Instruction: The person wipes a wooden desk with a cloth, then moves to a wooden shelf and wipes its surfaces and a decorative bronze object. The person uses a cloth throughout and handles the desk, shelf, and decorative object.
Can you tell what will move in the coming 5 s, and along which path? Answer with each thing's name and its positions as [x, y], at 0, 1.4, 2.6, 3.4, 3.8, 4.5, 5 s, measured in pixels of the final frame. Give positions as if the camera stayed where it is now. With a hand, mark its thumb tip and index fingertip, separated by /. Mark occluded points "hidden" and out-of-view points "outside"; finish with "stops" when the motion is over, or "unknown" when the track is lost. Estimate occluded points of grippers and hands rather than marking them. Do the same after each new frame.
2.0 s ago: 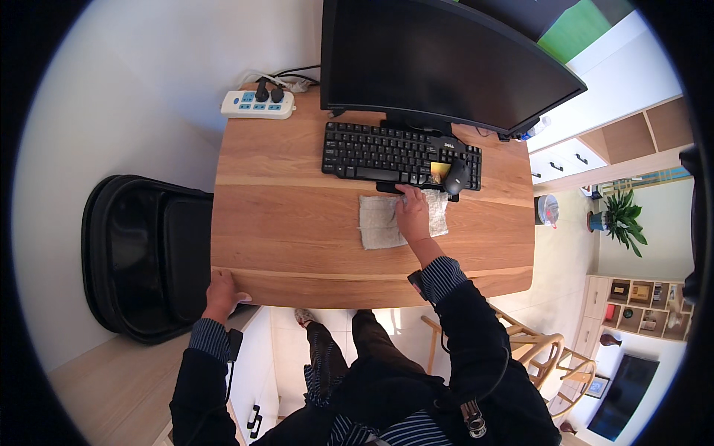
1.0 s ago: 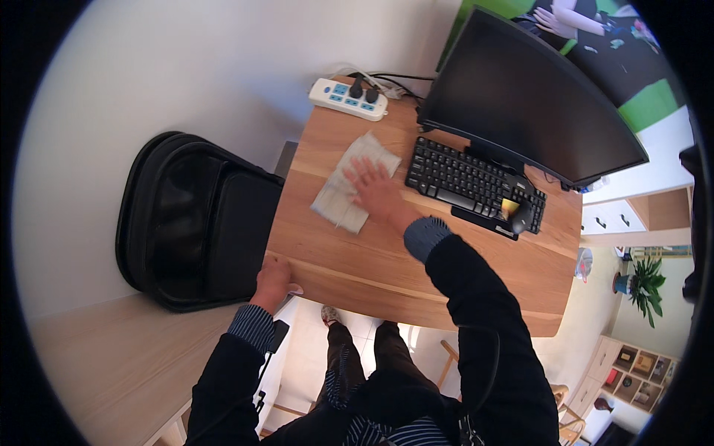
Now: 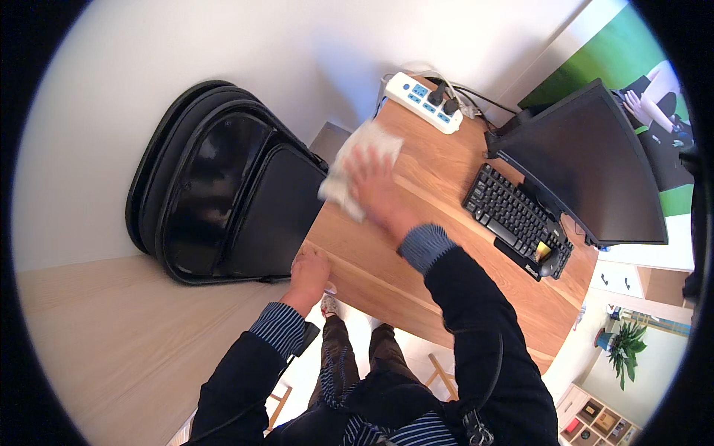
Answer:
off-white cleaning cloth: [360, 168] [340, 230] [382, 252] [496, 327] [366, 264] [520, 340] [534, 348]
left hand: [328, 288]/[316, 263] [330, 285]/[320, 273] [305, 346]/[299, 340] [320, 292]/[311, 281] [317, 280]/[306, 261] stops
right hand: [355, 191]/[350, 161] [337, 260]/[328, 231] [361, 275]/[379, 247] [476, 325]/[499, 316] [348, 292]/[360, 262] [526, 348]/[522, 340] [526, 356]/[533, 343]

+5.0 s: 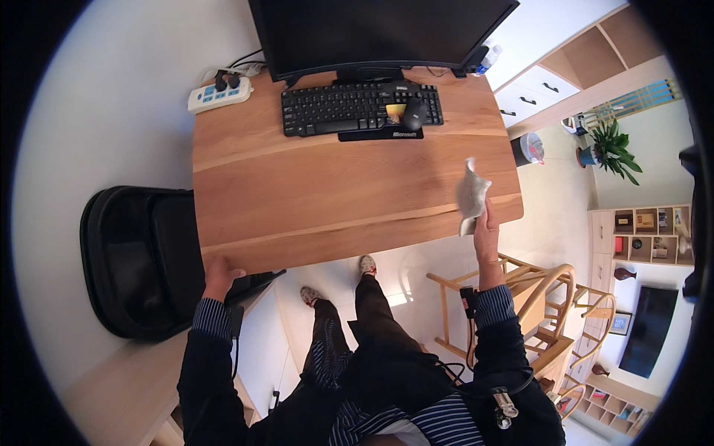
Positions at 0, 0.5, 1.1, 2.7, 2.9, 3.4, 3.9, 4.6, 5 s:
off-white cleaning cloth: [473, 197] [412, 198] [284, 235] [441, 187] [464, 135] [487, 125] [506, 217] [348, 239] [261, 252]
left hand: [244, 275]/[228, 266] [245, 276]/[228, 266] [241, 277]/[226, 267] [327, 223]/[318, 191] [325, 225]/[316, 190] [323, 228]/[312, 197] [327, 218]/[317, 187] [273, 333]/[264, 333] [282, 371]/[275, 371]
right hand: [469, 210]/[470, 194] [395, 206]/[408, 182] [281, 259]/[269, 234] [435, 203]/[434, 178] [456, 144]/[457, 123] [484, 122]/[493, 114] [509, 212]/[520, 211] [345, 243]/[352, 238] [272, 242]/[267, 240]

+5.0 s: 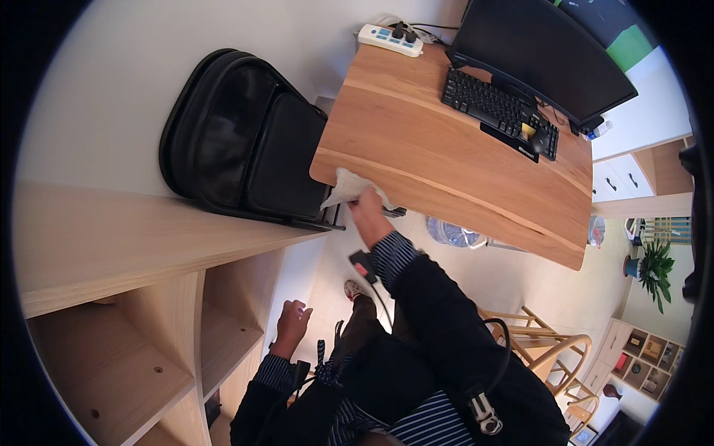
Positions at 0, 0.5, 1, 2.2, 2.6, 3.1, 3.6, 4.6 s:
off-white cleaning cloth: [355, 190] [386, 196] [354, 161] [357, 97] [353, 123] [365, 169] [300, 255] [299, 386]
left hand: [311, 310]/[303, 307] [320, 312]/[312, 310] [338, 322]/[330, 321] [285, 298]/[262, 285] [289, 296]/[266, 285] [285, 282]/[266, 272] [332, 313]/[309, 298] [283, 395]/[282, 387]
right hand: [371, 186]/[365, 182] [402, 191]/[391, 185] [359, 148]/[358, 140] [346, 101]/[339, 93] [347, 140]/[334, 117] [374, 159]/[362, 161] [325, 246]/[302, 253] [287, 385]/[288, 367]

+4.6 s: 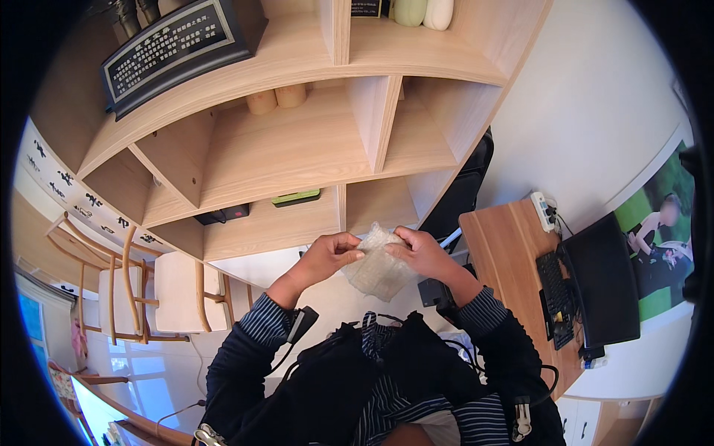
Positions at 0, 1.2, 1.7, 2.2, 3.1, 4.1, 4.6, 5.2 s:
off-white cleaning cloth: [379, 262] [417, 141] [413, 112] [399, 109] [410, 145] [413, 148] [406, 112] [422, 212]
left hand: [363, 253]/[362, 252] [280, 153]/[277, 154] [281, 161]/[278, 164] [283, 158]/[279, 163] [289, 156]/[285, 159] [295, 156]/[291, 158] [289, 158]/[284, 159] [287, 158]/[283, 161]
right hand: [384, 250]/[391, 247] [399, 163]/[399, 142] [383, 140]/[383, 119] [364, 132]/[358, 114] [389, 175]/[384, 155] [404, 169]/[404, 150] [372, 134]/[366, 118] [428, 204]/[422, 198]

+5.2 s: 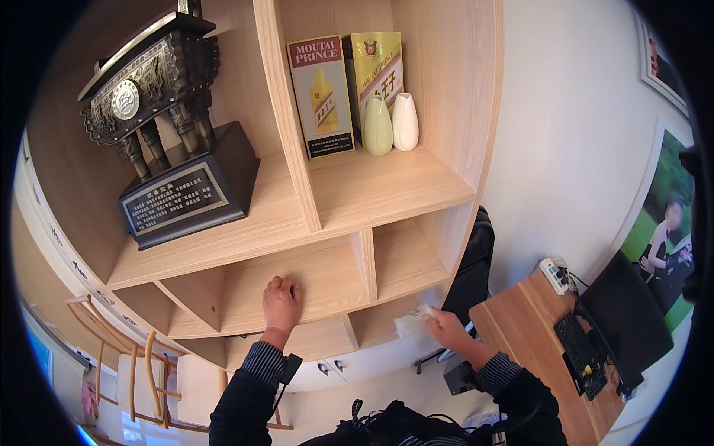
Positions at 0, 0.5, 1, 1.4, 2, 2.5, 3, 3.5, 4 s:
off-white cleaning cloth: [417, 329] [412, 178] [365, 190] [350, 175] [361, 177] stops
pale green vase: [377, 125] [377, 125] [377, 125] [377, 125] [355, 155] [343, 149] [378, 102] [379, 118] [375, 123]
left hand: [296, 287]/[293, 289] [302, 286]/[297, 287] stops
right hand: [428, 314]/[423, 308] [443, 198]/[441, 176] [394, 201]/[391, 180] [354, 191]/[362, 169] [352, 177]/[366, 129] [329, 168]/[358, 146] [380, 102]/[380, 113] [368, 132]/[395, 111] [363, 143]/[393, 114]

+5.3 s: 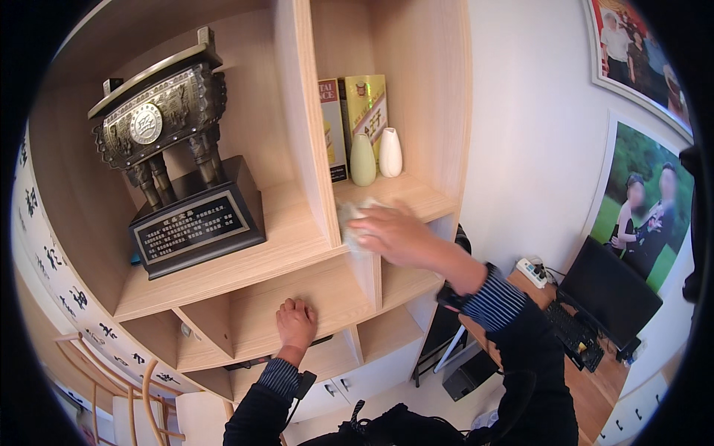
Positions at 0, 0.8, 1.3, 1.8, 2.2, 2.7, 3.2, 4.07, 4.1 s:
off-white cleaning cloth: [366, 224] [404, 227] [399, 303] [404, 317] [402, 323] [401, 331] [411, 328] [334, 308] [331, 306]
left hand: [310, 310]/[304, 309] [312, 310]/[306, 310] [309, 309]/[304, 309] [305, 312]/[301, 311] [296, 316]/[293, 317] [295, 315]/[293, 317] [295, 314]/[292, 317] [311, 317]/[309, 317] [311, 323]/[308, 324]
right hand: [368, 235]/[360, 219] [423, 240]/[417, 219] [401, 310]/[396, 300] [403, 319]/[405, 311] [375, 326]/[377, 316] [394, 343]/[391, 331] [405, 348]/[399, 338] [370, 333]/[358, 318] [356, 329]/[347, 313]

